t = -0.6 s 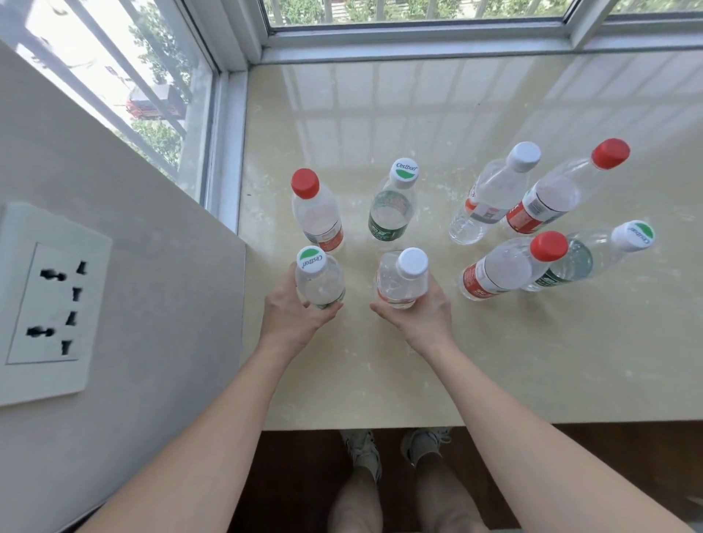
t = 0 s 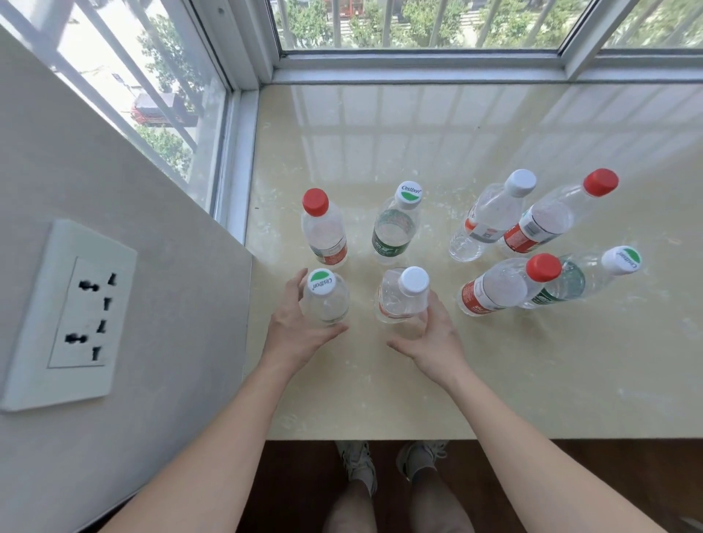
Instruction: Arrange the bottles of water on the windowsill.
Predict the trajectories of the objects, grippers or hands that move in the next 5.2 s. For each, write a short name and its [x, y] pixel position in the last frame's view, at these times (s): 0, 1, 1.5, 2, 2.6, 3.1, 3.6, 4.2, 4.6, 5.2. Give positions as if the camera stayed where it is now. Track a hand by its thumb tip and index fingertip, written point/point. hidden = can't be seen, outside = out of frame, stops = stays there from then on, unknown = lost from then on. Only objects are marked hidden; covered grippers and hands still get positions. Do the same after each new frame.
left hand: [348, 325]/[312, 279] [342, 238]/[326, 195] [338, 236]/[325, 196] [341, 236]/[325, 198] [345, 237]/[324, 197] [315, 228]/[277, 159] [524, 219]/[504, 156] [512, 223]/[482, 174] [516, 232]/[508, 189] [528, 232]/[515, 189]
right hand: [388, 343]/[409, 289] [382, 238]/[398, 195] [384, 234]/[396, 196] [379, 236]/[395, 199] [377, 238]/[399, 196] [414, 216]/[455, 154] [678, 188]/outside [572, 225]/[576, 185] [548, 234]/[556, 195] [542, 233]/[551, 207]

